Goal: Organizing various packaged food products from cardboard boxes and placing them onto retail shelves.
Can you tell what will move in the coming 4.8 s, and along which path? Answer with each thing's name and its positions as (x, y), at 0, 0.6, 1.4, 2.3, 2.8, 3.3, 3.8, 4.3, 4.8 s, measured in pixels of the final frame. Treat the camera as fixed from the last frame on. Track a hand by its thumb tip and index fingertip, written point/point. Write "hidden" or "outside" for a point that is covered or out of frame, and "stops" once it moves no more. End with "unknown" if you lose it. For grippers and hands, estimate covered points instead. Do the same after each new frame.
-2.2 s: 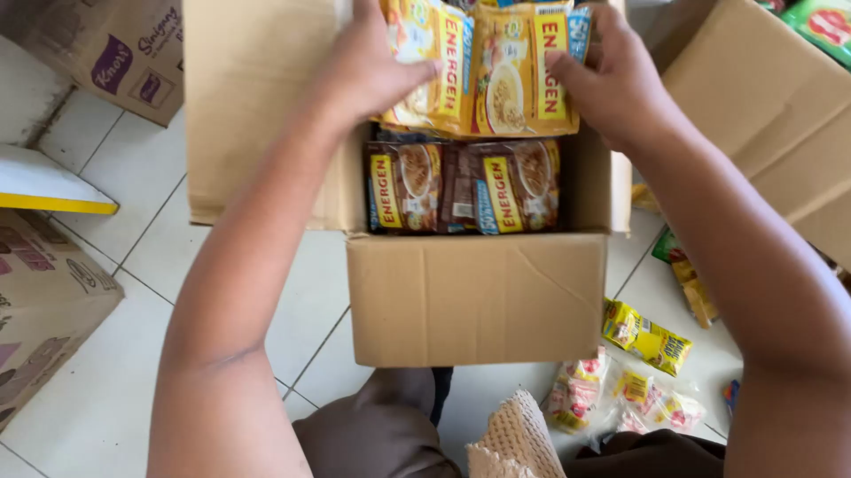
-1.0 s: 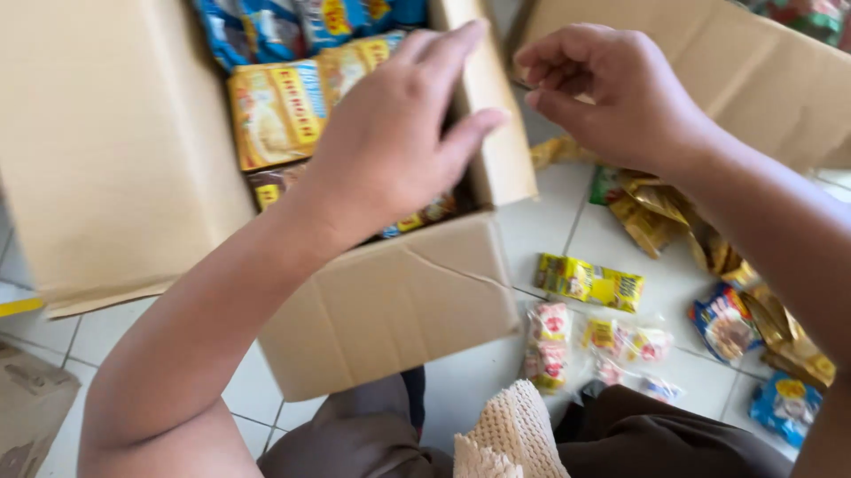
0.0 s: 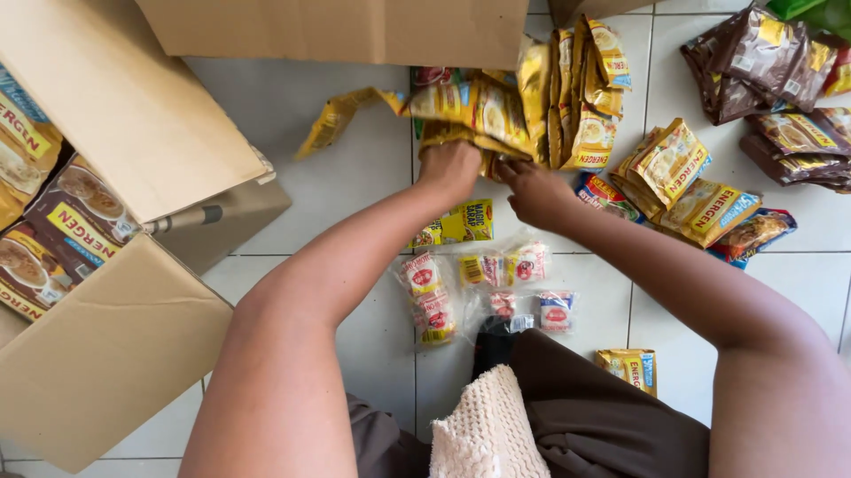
yellow Energen sachet bundle: (449, 117) (464, 138) (577, 165) (531, 180) (507, 203) (566, 197) (579, 191) (548, 203) (456, 133)
left hand: (461, 168)/(462, 168) (467, 145)/(474, 125) (473, 227)/(492, 146) (477, 247)/(484, 188) (471, 223)/(456, 203) (518, 223)/(440, 143) (439, 134)/(486, 160) (440, 234)/(505, 190) (402, 216)/(406, 154)
right hand: (510, 199)/(501, 166) (497, 188)/(498, 163) (619, 211)/(603, 157) (549, 236)/(528, 191) (570, 207)/(549, 174) (575, 237)/(585, 163) (617, 297)/(632, 223) (597, 222)/(583, 163) (513, 259)/(493, 185)

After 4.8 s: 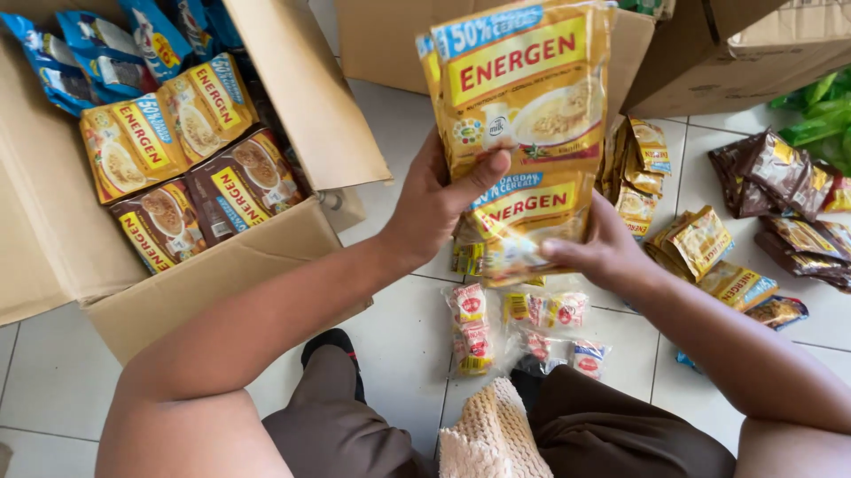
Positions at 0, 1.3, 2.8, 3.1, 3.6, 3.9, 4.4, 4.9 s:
yellow Energen sachet bundle: (521, 143) (274, 164) (283, 154) stops
yellow Energen sachet bundle: (581, 132) (581, 132) (581, 132) (577, 146) (569, 151) (570, 147) (605, 169) (643, 189)
left hand: (501, 162)/(500, 134) (225, 181)/(144, 130) (537, 221)/(535, 182) (529, 200)/(500, 174) (520, 222)/(518, 228) (498, 205)/(500, 155) (530, 206)/(540, 168) (531, 154)/(536, 179)
right hand: (556, 237)/(541, 189) (311, 121)/(317, 106) (565, 202)/(558, 194) (552, 229)/(555, 200) (552, 229)/(542, 191) (548, 230)/(543, 204) (608, 232)/(601, 222) (683, 224)/(661, 205)

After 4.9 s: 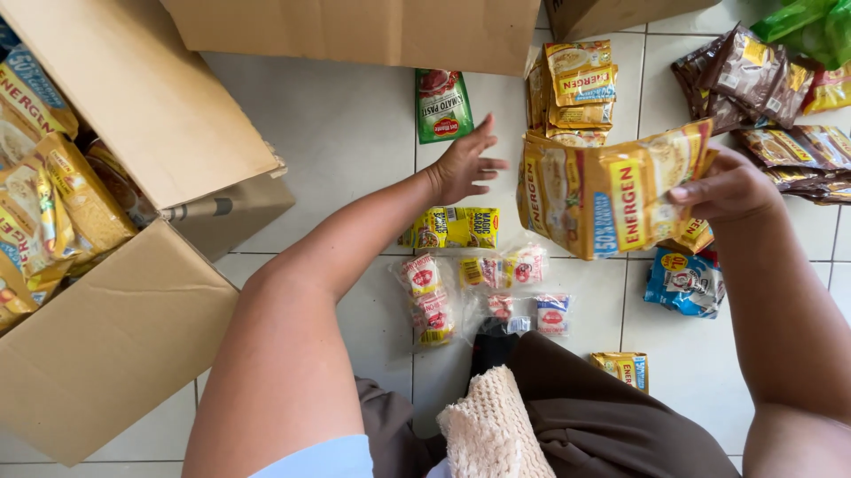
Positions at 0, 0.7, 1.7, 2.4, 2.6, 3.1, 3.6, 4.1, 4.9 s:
yellow Energen sachet bundle: (609, 193) (586, 178) (483, 203) (228, 48) (256, 31) (271, 55) (64, 111) stops
yellow Energen sachet bundle: (573, 88) (573, 88) (573, 88) (573, 88) (573, 88) (573, 88) (573, 88) (573, 88) (661, 169)
left hand: (489, 119)/(503, 142) (506, 146)/(516, 144) (357, 255)/(352, 213) (17, 63)/outside (114, 35)/(53, 7) (190, 97)/(108, 26) (328, 109)/(288, 10) (605, 210)/(593, 195) (616, 146)/(611, 111)
right hand: (675, 197)/(649, 173) (629, 180)/(626, 168) (570, 215)/(577, 124) (174, 9)/outside outside (238, 21)/outside (389, 87)/(403, 85) (600, 218)/(597, 209) (603, 208)/(647, 171)

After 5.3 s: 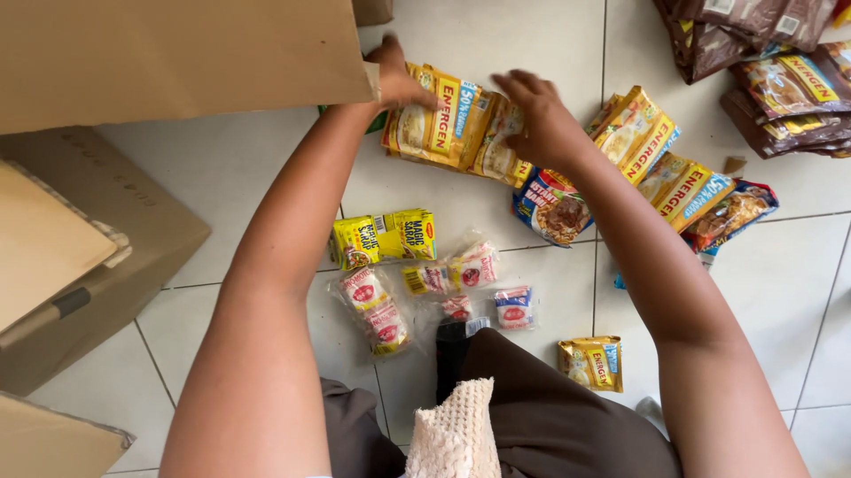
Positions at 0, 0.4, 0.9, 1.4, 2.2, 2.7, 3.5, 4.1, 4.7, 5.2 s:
yellow Energen sachet bundle: (459, 126) (467, 117) (468, 107) (447, 155) outside outside outside stops
yellow Energen sachet bundle: (658, 162) (658, 162) (658, 162) (658, 162) (658, 162) (658, 162) (658, 162) (658, 162) (645, 213) (634, 219)
left hand: (440, 103)/(394, 37) (440, 103)/(426, 98) (421, 79)/(408, 93) (352, 126)/(365, 134) outside outside outside (550, 426)/(546, 361) (613, 160)/(580, 123) (590, 191)/(571, 162)
right hand: (507, 138)/(502, 73) (521, 135)/(553, 112) (523, 111)/(530, 110) (588, 102)/(586, 68) outside outside (79, 438)/(105, 401) (638, 311)/(630, 288) (683, 246)/(705, 246) (662, 254)/(679, 240)

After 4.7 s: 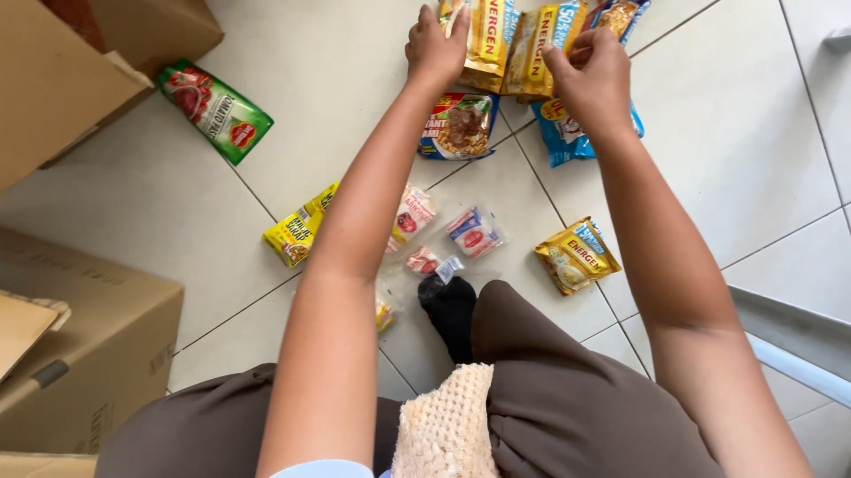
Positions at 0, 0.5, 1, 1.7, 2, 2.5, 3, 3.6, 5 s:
yellow Energen sachet bundle: (512, 46) (501, 56) (468, 65) (337, 80) (188, 142) outside outside outside hidden
yellow Magic Sarap sachet strip: (300, 226) (300, 226) (300, 226) (300, 226) (300, 226) (300, 226) (300, 226) (300, 226) (329, 165)
left hand: (470, 18)/(427, 1) (455, 53)/(434, 41) (423, 59)/(398, 20) (234, 117)/(242, 61) (72, 215)/(82, 157) outside outside outside (321, 170)/(299, 172)
right hand: (547, 50)/(574, 42) (537, 72)/(552, 52) (508, 92)/(508, 60) (439, 66)/(400, 48) (338, 84)/(292, 44) outside outside outside (354, 164)/(344, 146)

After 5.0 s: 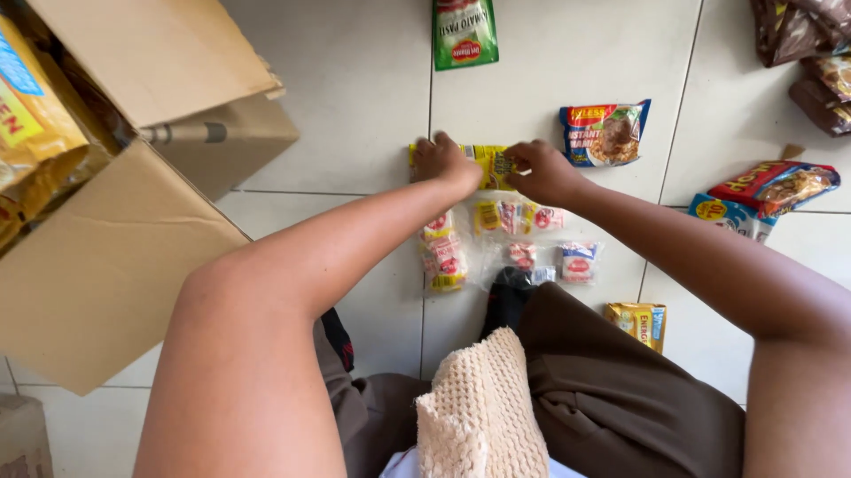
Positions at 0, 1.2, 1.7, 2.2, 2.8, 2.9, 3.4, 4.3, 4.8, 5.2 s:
yellow Magic Sarap sachet strip: (476, 166) (493, 46) outside outside outside outside outside hidden hidden hidden
clear pack of red-and-white seasoning sachets: (441, 252) (441, 252) (441, 252) (441, 252) (441, 252) (441, 252) (441, 252) (441, 252) (462, 233) (485, 241)
left hand: (470, 166)/(447, 153) (416, 46)/(367, 51) unknown
right hand: (508, 184)/(507, 163) (586, 76)/(573, 49) outside outside outside outside outside (528, 141)/(518, 129) (526, 225)/(525, 200) (510, 203)/(517, 196)

